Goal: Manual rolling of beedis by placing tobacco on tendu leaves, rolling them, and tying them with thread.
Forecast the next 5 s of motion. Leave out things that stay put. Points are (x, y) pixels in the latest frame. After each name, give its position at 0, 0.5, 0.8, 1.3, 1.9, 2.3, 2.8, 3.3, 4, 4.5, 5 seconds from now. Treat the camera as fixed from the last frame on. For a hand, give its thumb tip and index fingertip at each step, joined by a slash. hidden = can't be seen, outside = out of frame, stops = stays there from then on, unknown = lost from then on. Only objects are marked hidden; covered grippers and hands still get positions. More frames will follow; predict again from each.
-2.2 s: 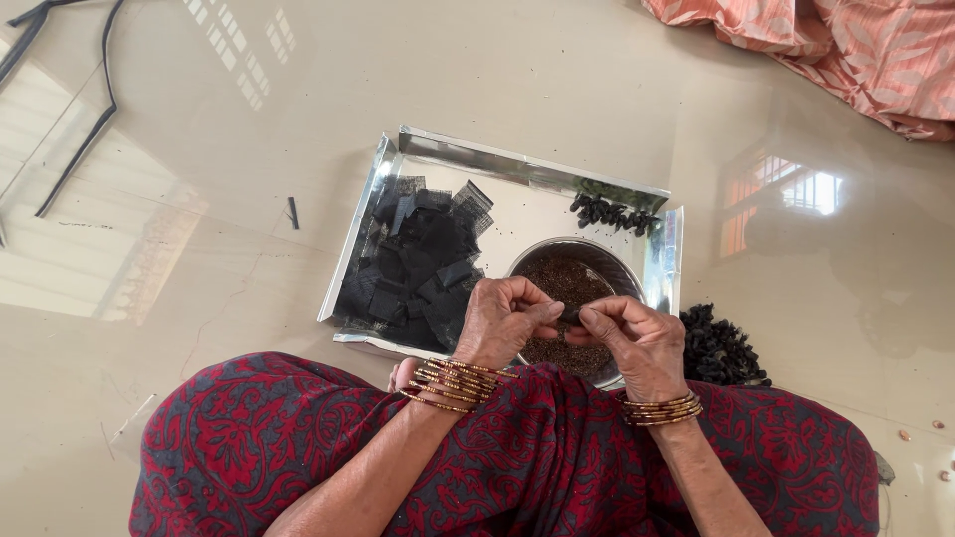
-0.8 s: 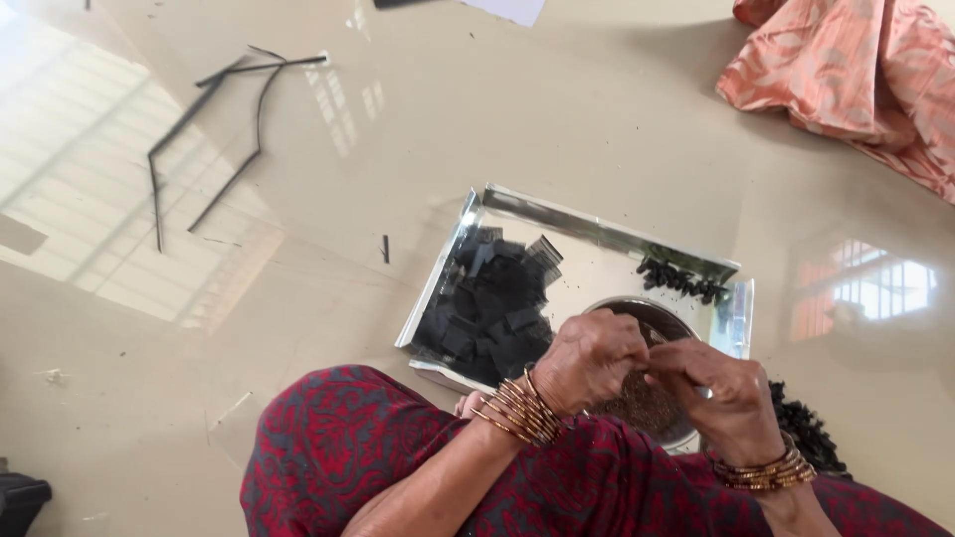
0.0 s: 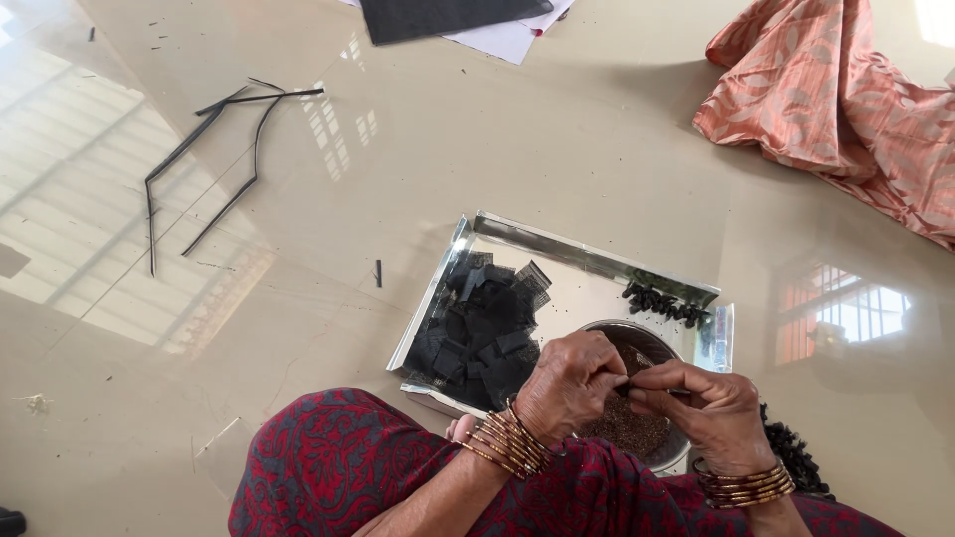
black mesh piece twisted into a small bundle: (622, 388) (617, 371) hidden hidden hidden hidden (622, 377) (627, 372) (633, 364) (639, 374) (658, 388)
left hand: (620, 377)/(614, 374) (610, 376)/(608, 376) (599, 380)/(602, 374) (593, 384)/(592, 377) (590, 383)/(592, 372) (582, 377)/(591, 372) (613, 366)/(619, 367) (617, 375)/(621, 377) (611, 355)/(612, 350) (618, 364)/(621, 359) (637, 381)/(643, 373)
right hand: (645, 395)/(640, 383) (627, 380)/(624, 359) (625, 383)/(616, 370) (604, 409)/(606, 390) (589, 422)/(599, 407) (599, 411)/(602, 414) (630, 381)/(635, 381) (649, 391)/(642, 377) (658, 364)/(657, 352) (653, 368)/(647, 358) (667, 389)/(661, 377)

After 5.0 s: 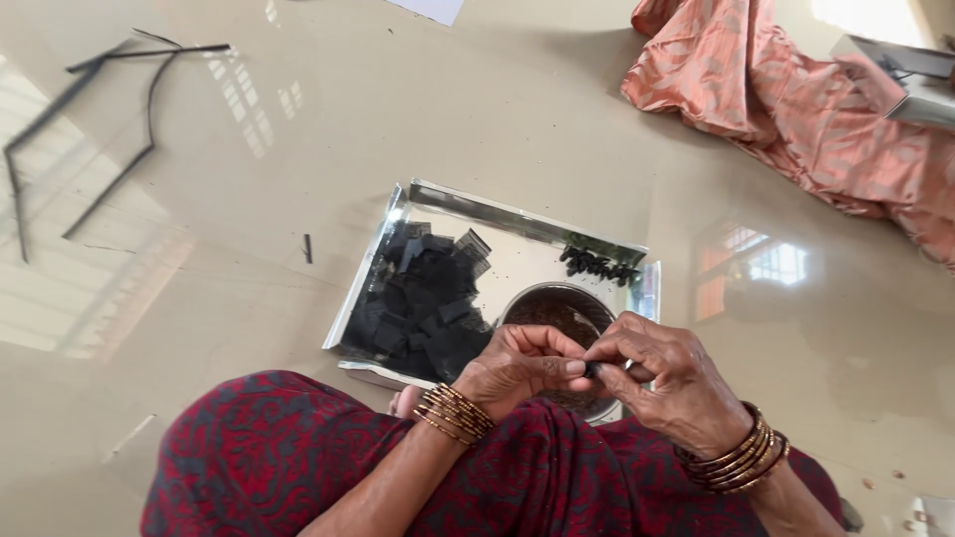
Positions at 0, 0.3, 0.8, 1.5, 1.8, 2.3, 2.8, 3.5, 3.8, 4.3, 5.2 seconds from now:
black mesh piece twisted into a small bundle: (591, 368) (592, 374) (583, 372) (586, 378) (579, 380) (600, 378) (609, 393) hidden hidden hidden hidden
left hand: (571, 362)/(576, 354) (570, 363)/(576, 360) (561, 359)/(564, 357) (562, 362)/(567, 363) (563, 359)/(568, 358) (588, 381)/(592, 367) (599, 397)/(598, 390) (587, 406)/(583, 408) (583, 419)/(587, 419) (583, 426)/(591, 422) (592, 430)/(590, 424)
right hand: (600, 370)/(594, 358) (599, 376)/(598, 365) (600, 381)/(585, 358) (595, 374)/(592, 367) (575, 400)/(581, 380) (600, 372)/(609, 370) (625, 381)/(621, 370) (623, 438)/(614, 406) (614, 451)/(614, 424) (622, 436)/(628, 433) (613, 427)/(611, 447)

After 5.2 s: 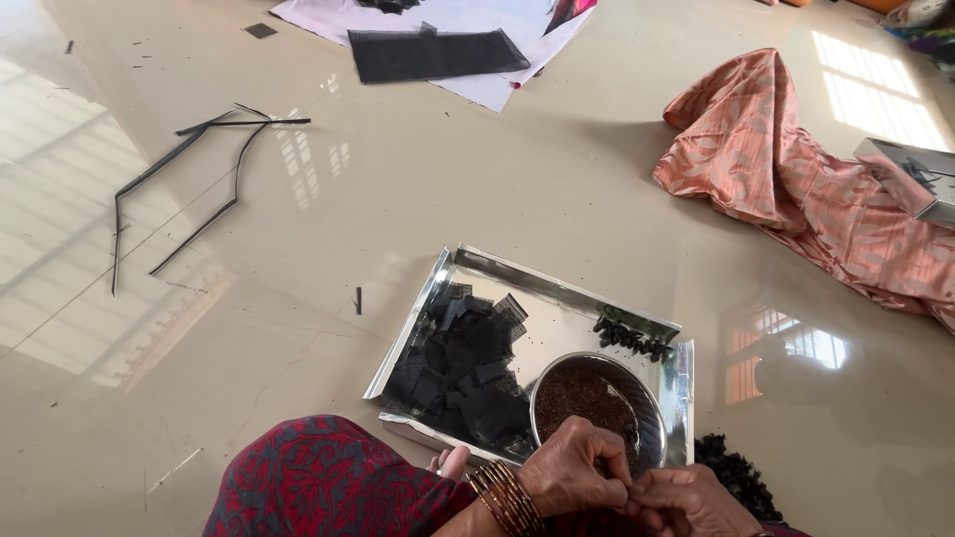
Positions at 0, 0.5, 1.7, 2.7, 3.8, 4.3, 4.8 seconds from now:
black mesh piece twisted into a small bundle: hidden (631, 493) (638, 446) hidden hidden hidden hidden
left hand: (622, 496)/(620, 490) (624, 483)/(632, 467) (627, 454)/(632, 441) (612, 477)/(615, 478) (612, 484)/(604, 485) (615, 502)/(608, 506) (621, 522)/(619, 516)
right hand: (640, 496)/(638, 519) (635, 492)/(631, 493) (655, 444)/(656, 464) (650, 498)/(650, 485) (638, 461)/(633, 468) unknown

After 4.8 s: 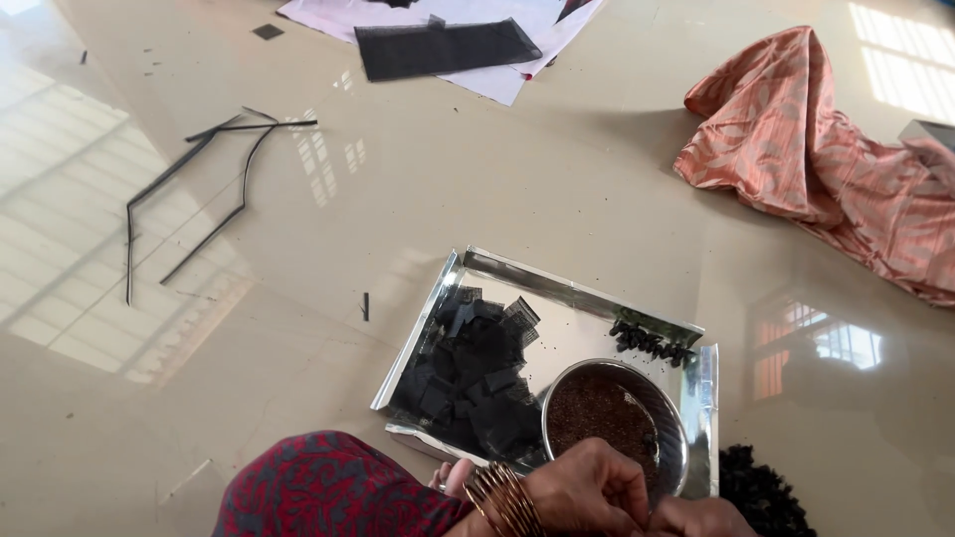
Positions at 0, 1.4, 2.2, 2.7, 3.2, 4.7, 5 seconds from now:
left hand: (637, 536)/(635, 529) (638, 528)/(646, 526) (624, 530)/(620, 536) outside (652, 536)/(657, 530) (579, 336)/(586, 336) (574, 329)/(580, 337)

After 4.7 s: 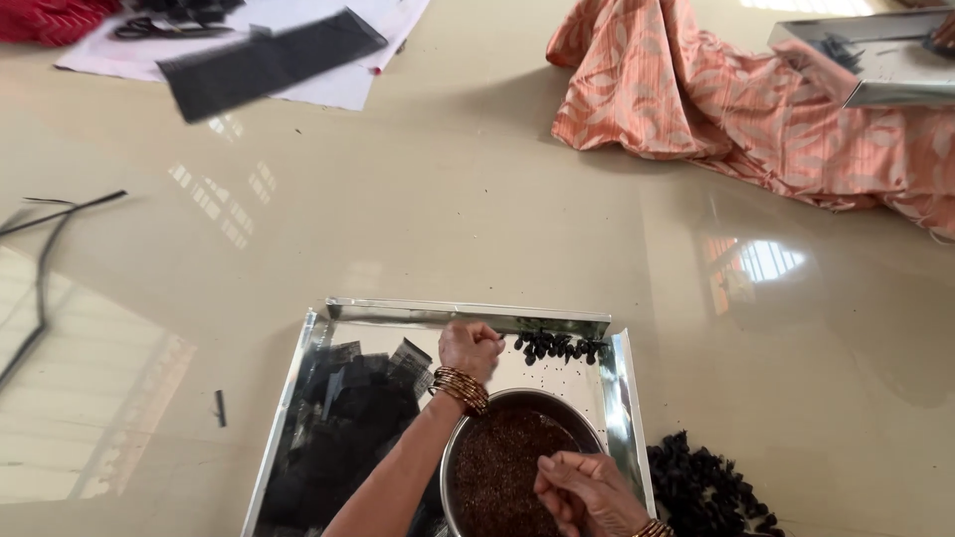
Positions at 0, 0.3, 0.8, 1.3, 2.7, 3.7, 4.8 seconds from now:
black mesh piece twisted into a small bundle: (503, 337) (508, 330) (507, 336) (474, 340) stops
flat black mesh square: (410, 359) (410, 359) (410, 359) (403, 366) outside outside outside
left hand: (493, 342)/(499, 341) (491, 332)/(498, 339) (515, 328)/(506, 342) (404, 354)/(403, 343) (433, 445)/(423, 450) (467, 448)/(465, 452) (470, 480)/(480, 472)
right hand: (544, 455)/(551, 486) (534, 457)/(540, 490) (529, 466)/(533, 499) (514, 476)/(531, 495) (540, 469)/(537, 467) (508, 476)/(505, 459) (509, 472)/(485, 463)

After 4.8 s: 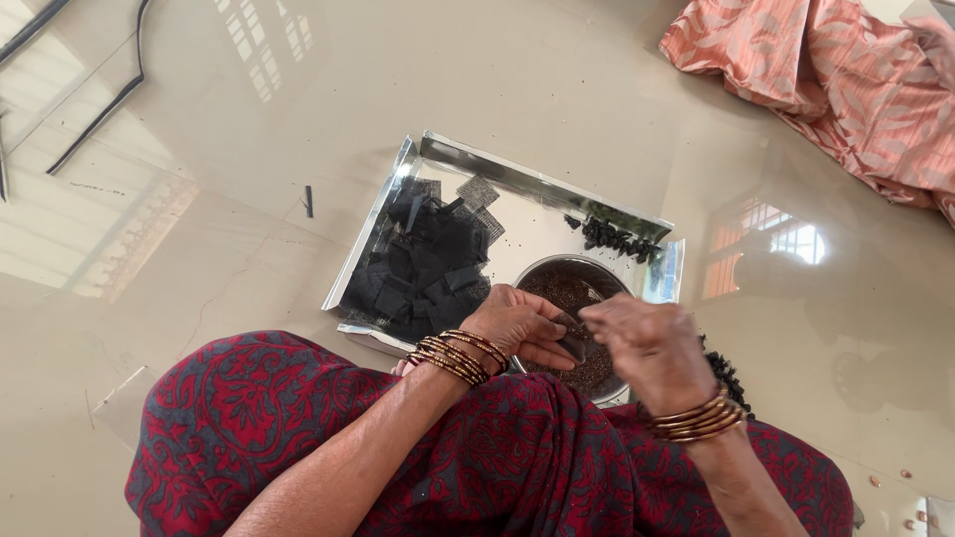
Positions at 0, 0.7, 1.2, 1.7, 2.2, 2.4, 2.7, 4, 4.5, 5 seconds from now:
flat black mesh square: (571, 337) (588, 339) (584, 346) stops
right hand: (603, 328)/(584, 315) (624, 323)/(603, 330) (602, 338)/(596, 333) stops

